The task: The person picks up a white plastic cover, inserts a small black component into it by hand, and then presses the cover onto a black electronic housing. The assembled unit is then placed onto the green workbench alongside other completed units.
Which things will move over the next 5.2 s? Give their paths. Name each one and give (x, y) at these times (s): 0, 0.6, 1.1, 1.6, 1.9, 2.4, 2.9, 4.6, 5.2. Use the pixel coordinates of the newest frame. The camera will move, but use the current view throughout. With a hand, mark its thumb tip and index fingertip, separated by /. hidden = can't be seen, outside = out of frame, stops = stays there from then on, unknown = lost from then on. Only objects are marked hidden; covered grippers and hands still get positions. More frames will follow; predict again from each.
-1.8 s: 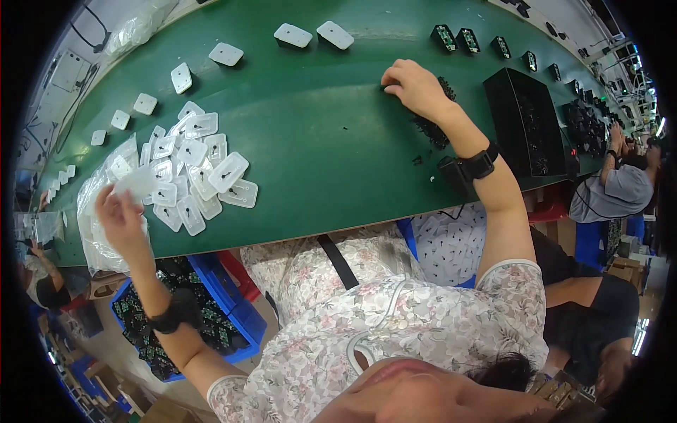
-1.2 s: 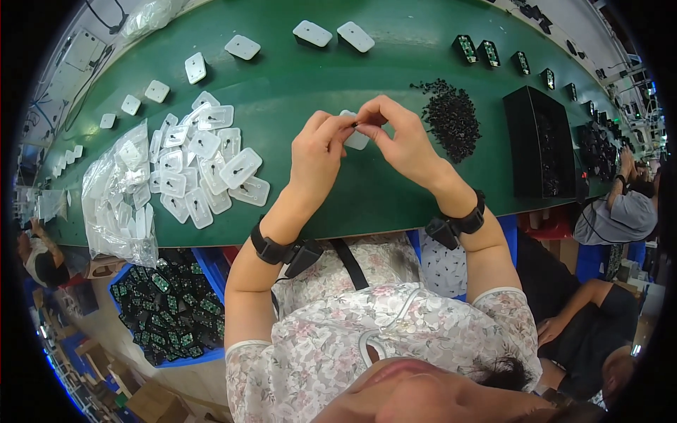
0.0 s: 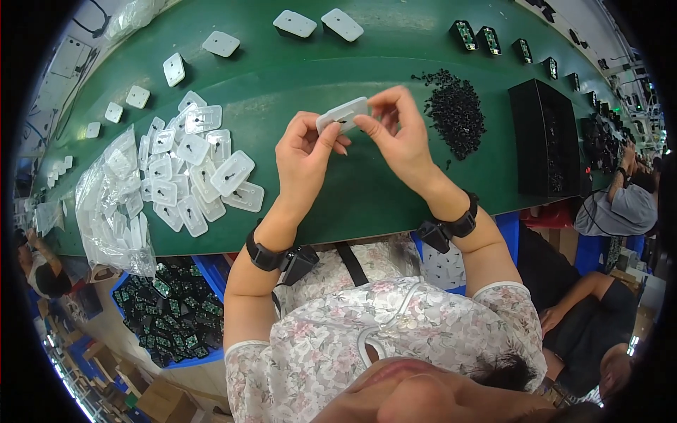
white plastic cover: (343, 114) (356, 121) (318, 140) (321, 137) (330, 142) (342, 160) hidden (378, 30) (369, 18)
small black component: (343, 121) (329, 121) (301, 134) (306, 137) (314, 138) (343, 153) hidden hidden hidden
black electronic housing: (463, 35) (463, 35) (463, 35) (431, 20) (415, 15) (375, 107) (337, 151) hidden (361, 28)
left hand: (336, 126)/(335, 130) (313, 116)/(324, 113) (292, 115)/(296, 114) (323, 145)/(292, 120) (314, 161)/(309, 126) (324, 167)/(330, 138) (302, 164)/(314, 132) (267, 191)/(246, 169) (136, 223)/(130, 223)
right hand: (355, 122)/(363, 112) (362, 131)/(366, 100) (408, 149)/(401, 122) (423, 25)/(438, 13) (408, 18)/(420, 5) (379, 115)/(377, 93) (355, 154)/(338, 134) (387, 17)/(388, 5) outside

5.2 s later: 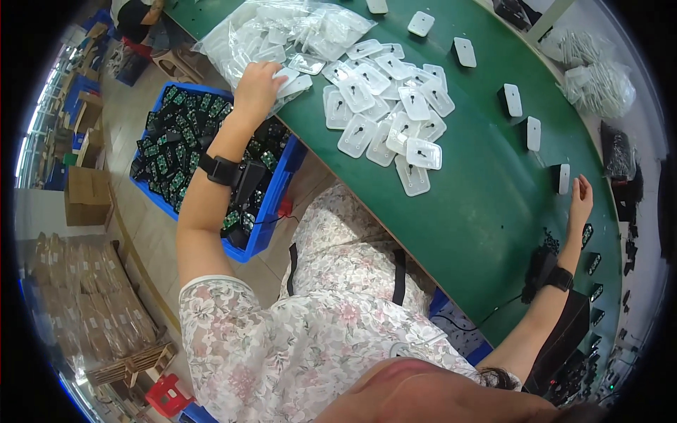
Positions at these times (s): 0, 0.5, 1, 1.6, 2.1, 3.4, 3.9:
white plastic cover: hidden hidden (270, 44) (504, 210) (501, 219) (512, 204) (509, 216)
small black component: hidden hidden hidden (535, 204) (501, 206) (500, 206) (493, 208)
left hand: (284, 75)/(278, 68) (308, 61)/(292, 53) (273, 29)/(261, 31) (490, 186)/(496, 186) (490, 206)/(499, 204) stops
right hand: (576, 178)/(579, 173) (580, 231)/(581, 222) (558, 241)/(560, 239) (534, 210)/(535, 209) (502, 216)/(506, 212) stops

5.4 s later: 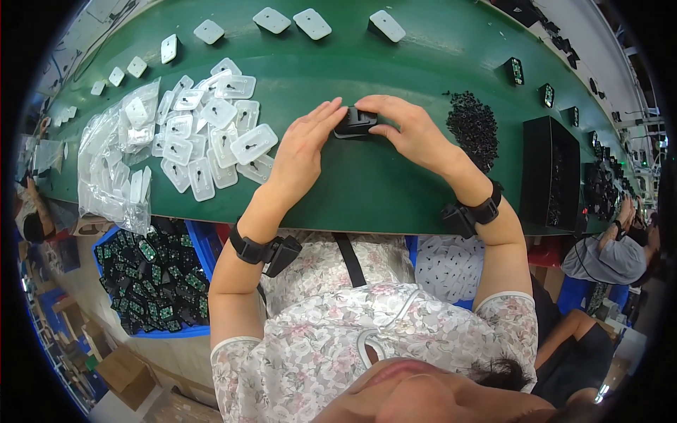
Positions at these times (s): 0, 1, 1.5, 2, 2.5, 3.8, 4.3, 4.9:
white plastic cover: hidden (365, 118) (408, 51) (437, 49) (397, 35) stops
black electronic housing: (354, 123) (359, 108) (406, 59) (430, 55) (414, 47) (414, 47) (414, 47) hidden
black electronic housing: hidden hidden hidden hidden hidden hidden (83, 127) (119, 88)
left hand: (319, 137)/(344, 107) (343, 127)/(340, 98) (333, 137)/(321, 109) (134, 188)/(124, 181) (101, 167)/(85, 172) (106, 109)/(103, 123) (87, 127)/(77, 129) (123, 101)/(100, 76)
right hand: (376, 127)/(362, 104) (373, 107)/(365, 86) (419, 48)/(423, 34) (441, 39)/(440, 36) (475, 34)/(471, 32) (384, 40)/(380, 40) (386, 52)/(381, 52) (381, 101)/(375, 97)

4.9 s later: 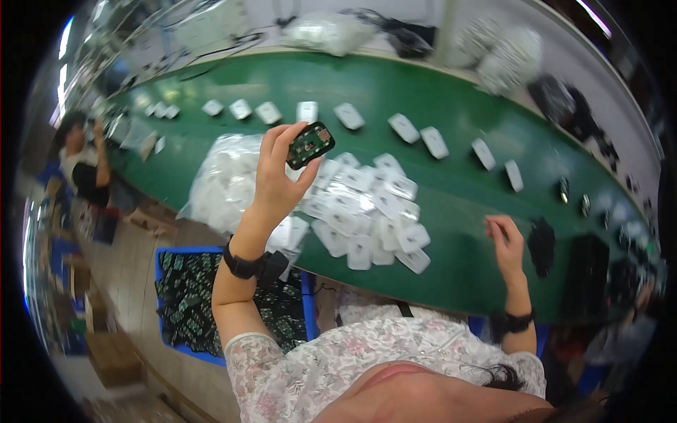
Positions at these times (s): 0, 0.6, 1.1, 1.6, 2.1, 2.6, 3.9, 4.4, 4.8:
black electronic housing: (309, 145) (469, 244) (472, 242) (471, 242) (471, 242) hidden (487, 237) (486, 237) (482, 241)
assembled white and black unit: hidden hidden hidden hidden hidden hidden hidden (227, 171) (342, 192)
left hand: (314, 161)/(303, 126) (472, 252)/(473, 231) (468, 265)/(467, 232) (320, 236)/(318, 225) (342, 210)/(307, 200) (337, 203)/(312, 182) (229, 172)/(205, 181) (229, 180)/(224, 172) (336, 205)/(332, 181)
right hand: (494, 222)/(490, 218) (531, 218)/(534, 211) (521, 210)/(523, 208) (522, 207)/(523, 199) (506, 219)/(506, 211) (458, 259)/(456, 233) (490, 230)/(490, 219) stops

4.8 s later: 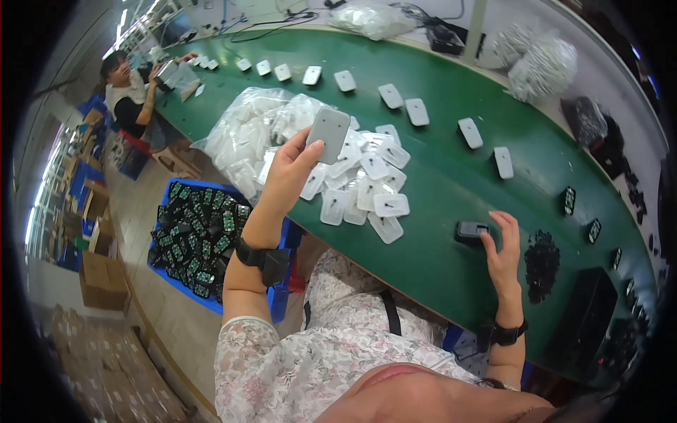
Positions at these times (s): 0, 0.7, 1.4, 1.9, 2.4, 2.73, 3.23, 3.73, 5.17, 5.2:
black electronic housing: (472, 233) (472, 233) (472, 233) (472, 233) (472, 233) (472, 233) (472, 233) (472, 233) (487, 234) (488, 235)
assembled white and black unit: (328, 134) (450, 192) (488, 210) (487, 209) (488, 210) (484, 206) (486, 203) (491, 209) (200, 112) (201, 109)
left hand: (316, 141)/(323, 125) (445, 218)/(443, 168) (479, 220)/(488, 194) (476, 221)/(483, 194) (472, 198)/(481, 191) (465, 196)/(475, 188) (474, 193)/(482, 189) (479, 203)/(486, 182) (199, 115)/(185, 117) (200, 112)/(186, 114)
right hand: (484, 233)/(493, 215) (465, 216)/(468, 196) (492, 219)/(502, 199) (489, 225)/(499, 199) (481, 231)/(506, 197) (478, 231)/(505, 197) (480, 227)/(504, 200) (476, 228)/(503, 196) (484, 236)/(493, 217) (484, 237)/(494, 218)

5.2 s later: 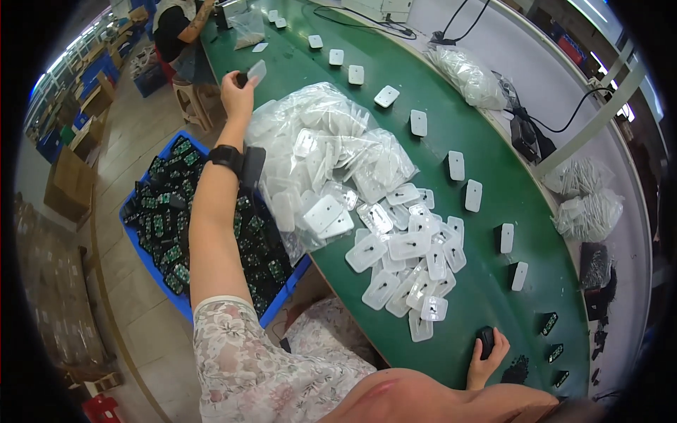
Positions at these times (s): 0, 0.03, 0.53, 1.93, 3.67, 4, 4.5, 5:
black electronic housing: (484, 342) (485, 343) (485, 344) (483, 340) (482, 347) (482, 339) (477, 328) (493, 323)
assembled white and black unit: (253, 75) (255, 72) (257, 90) (255, 61) (287, 74) stops
left hand: (253, 81)/(236, 74) (254, 77)/(237, 71) (258, 97)/(252, 80) (246, 61)/(245, 62) (313, 114)/(313, 114) (317, 159)/(313, 153) (321, 127)/(312, 120) (470, 316)/(470, 309)
right hand: (479, 340)/(495, 328) (479, 341)/(495, 329) (481, 342)/(497, 330) (478, 340)/(495, 328) (479, 346)/(494, 334) (479, 338)/(496, 328) (473, 325)/(492, 316) (488, 326)/(501, 316)

